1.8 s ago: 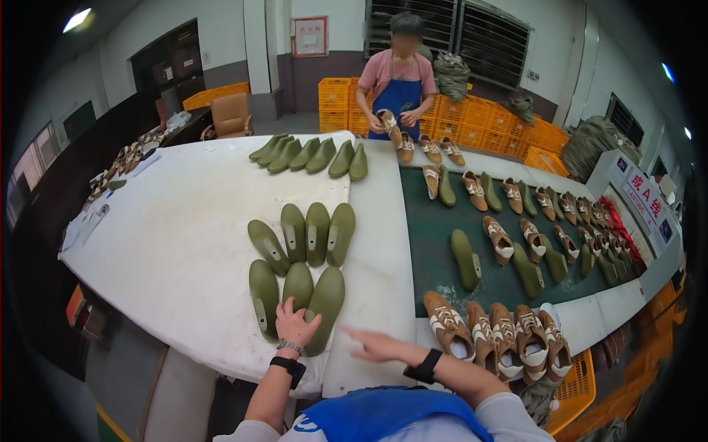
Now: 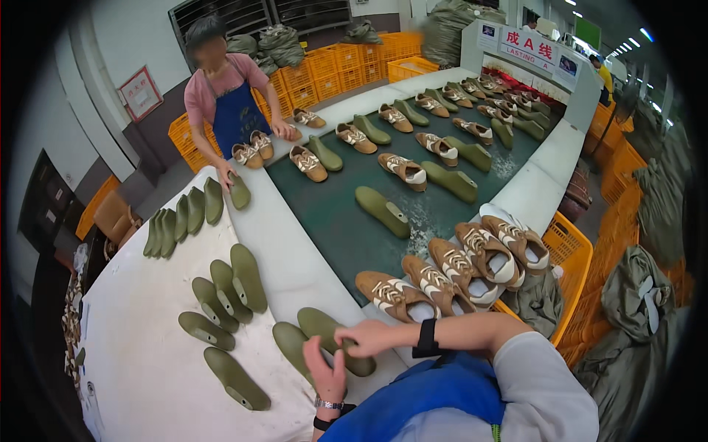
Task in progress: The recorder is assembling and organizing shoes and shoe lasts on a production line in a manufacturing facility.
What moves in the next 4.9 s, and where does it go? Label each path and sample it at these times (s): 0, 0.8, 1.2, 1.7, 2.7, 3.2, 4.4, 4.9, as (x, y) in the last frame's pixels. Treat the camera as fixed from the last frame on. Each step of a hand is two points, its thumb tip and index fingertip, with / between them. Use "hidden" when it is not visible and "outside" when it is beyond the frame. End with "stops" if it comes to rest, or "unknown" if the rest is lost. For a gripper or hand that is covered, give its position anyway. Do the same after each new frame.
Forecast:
green shoe last: (335, 339) (341, 333) (341, 332) (333, 316) (355, 235) stops
brown and white sneaker: (396, 297) (342, 189) (355, 202) (353, 207) (362, 199) (358, 199) (370, 194) (369, 194)
left hand: (341, 355)/(319, 340) (367, 355)/(358, 349) (368, 355)/(358, 348) (307, 371)/(289, 361) (320, 289)/(318, 281) (358, 215)/(350, 214) (375, 200)/(371, 191) (388, 169)/(385, 158)
right hand: (349, 352)/(341, 342) (360, 219)/(356, 213) (374, 237)/(365, 233) (354, 329)/(346, 324) (374, 219)/(372, 218) (363, 219)/(365, 215) (425, 170)/(428, 165) (407, 169)/(405, 161)

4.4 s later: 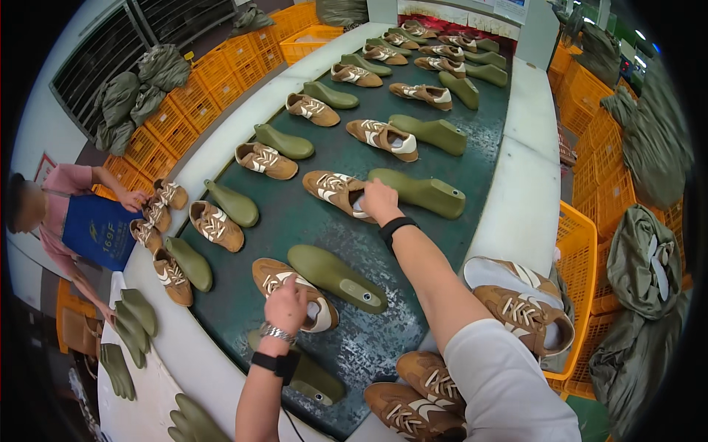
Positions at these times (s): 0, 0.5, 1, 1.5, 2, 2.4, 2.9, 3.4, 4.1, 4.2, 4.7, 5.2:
brown and white sneaker: (341, 194) (317, 236) (294, 251) (302, 246) (319, 242) (358, 205) (366, 176) (370, 154) stops
brown and white sneaker: (412, 412) (412, 412) (412, 412) (412, 412) (412, 412) (412, 412) (412, 412) (402, 426) (380, 431) outside outside (335, 423)
left hand: (305, 292)/(294, 277) (306, 247)/(294, 231) (265, 267)/(257, 255) (276, 275)/(280, 257) (290, 280)/(294, 266) (264, 380)/(257, 362) outside outside outside outside outside outside
right hand: (365, 198)/(367, 186) (338, 235)/(330, 217) (319, 263)/(279, 250) (321, 264)/(291, 241) (343, 243)/(325, 222) (364, 204)/(365, 185) (355, 228)/(336, 210) outside outside outside outside outside/(328, 440)

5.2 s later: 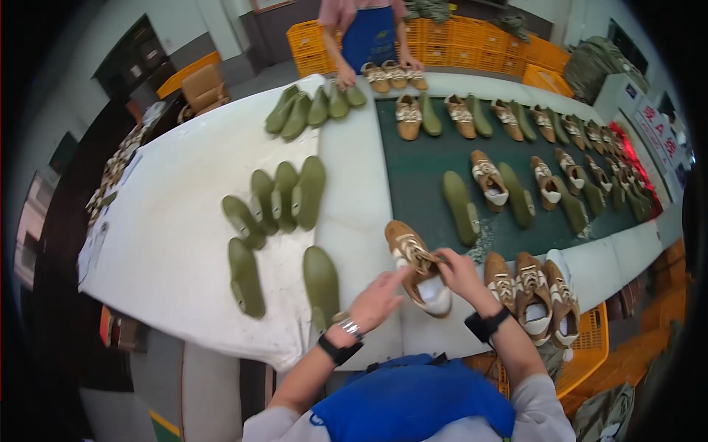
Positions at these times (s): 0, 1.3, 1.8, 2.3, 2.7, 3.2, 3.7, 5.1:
green shoe last: (322, 287) (332, 292) (359, 303) (368, 304) stops
brown and white sneaker: (418, 267) (453, 182) stops
brown and white sneaker: (500, 285) (500, 285) (500, 285) (500, 285) (470, 284) (443, 295) (433, 309) (416, 293)
brown and white sneaker: (533, 296) (533, 296) (533, 296) (534, 296) (494, 280) (473, 299) (468, 294) (468, 294)
brown and white sneaker: (539, 331) (539, 331) (539, 331) (539, 331) (523, 303) (515, 303) stops
brown and white sneaker: (562, 301) (562, 301) (556, 302) (557, 298) (533, 299) (536, 284) stops
brown and white sneaker: (562, 269) (562, 269) (562, 269) (562, 269) (562, 269) (565, 286) (559, 286) (490, 298)
left hand: (395, 300)/(401, 274) (332, 313)/(319, 287) (369, 322)/(367, 295) (525, 337)/(534, 305) (488, 321)/(489, 311) (457, 343)/(473, 320) (452, 344)/(460, 328) (465, 307)/(472, 289)
right hand: (441, 261)/(439, 252) (492, 291)/(490, 278) (565, 317)/(574, 305) (565, 315)/(569, 297) (551, 306)/(551, 291) (562, 298)/(566, 285) (566, 304)/(573, 301) (502, 321)/(495, 317)

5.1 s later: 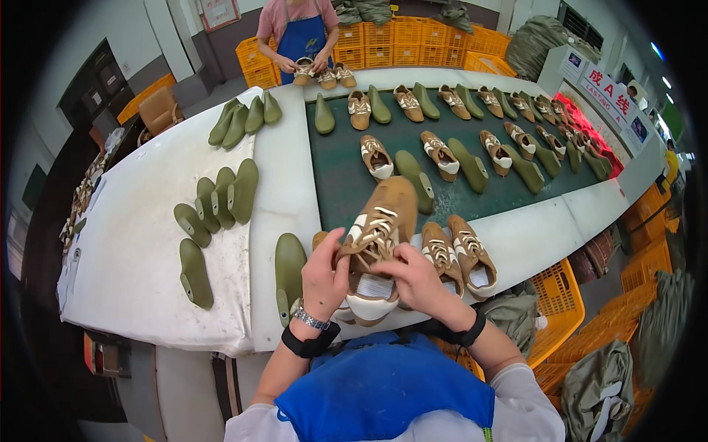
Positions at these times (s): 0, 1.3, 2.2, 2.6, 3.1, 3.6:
green shoe last: (196, 273) (196, 273) (196, 273) (194, 273) (228, 291) (273, 282)
green shoe last: (243, 190) (253, 188) (364, 196) stops
brown and white sneaker: (379, 250) (370, 195) (336, 163) stops
left hand: (347, 257)/(348, 238) (248, 206)/(237, 185) (311, 219)/(313, 201) (204, 296)/(189, 277) (226, 303)/(215, 287) (257, 279)/(251, 266)
right hand: (396, 271)/(382, 265) (375, 231)/(381, 215) (341, 181)/(346, 170) (343, 192)/(334, 177) (342, 297)/(330, 282) (281, 316)/(286, 292)

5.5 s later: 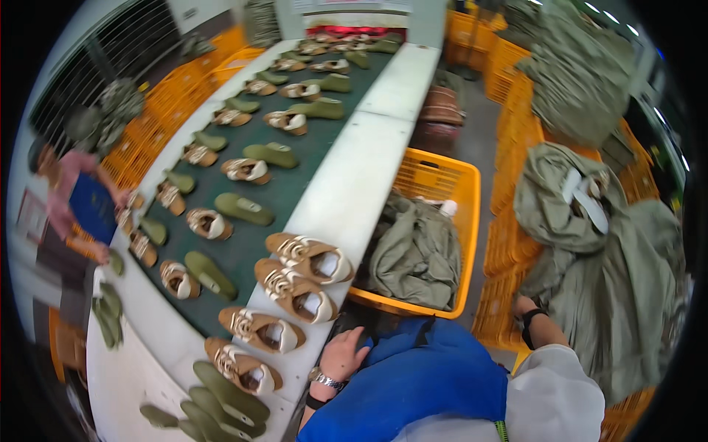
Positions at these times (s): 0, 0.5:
left hand: (370, 350)/(365, 329) (412, 331)/(416, 316)
right hand: (509, 312)/(511, 309) (500, 367)/(497, 371)

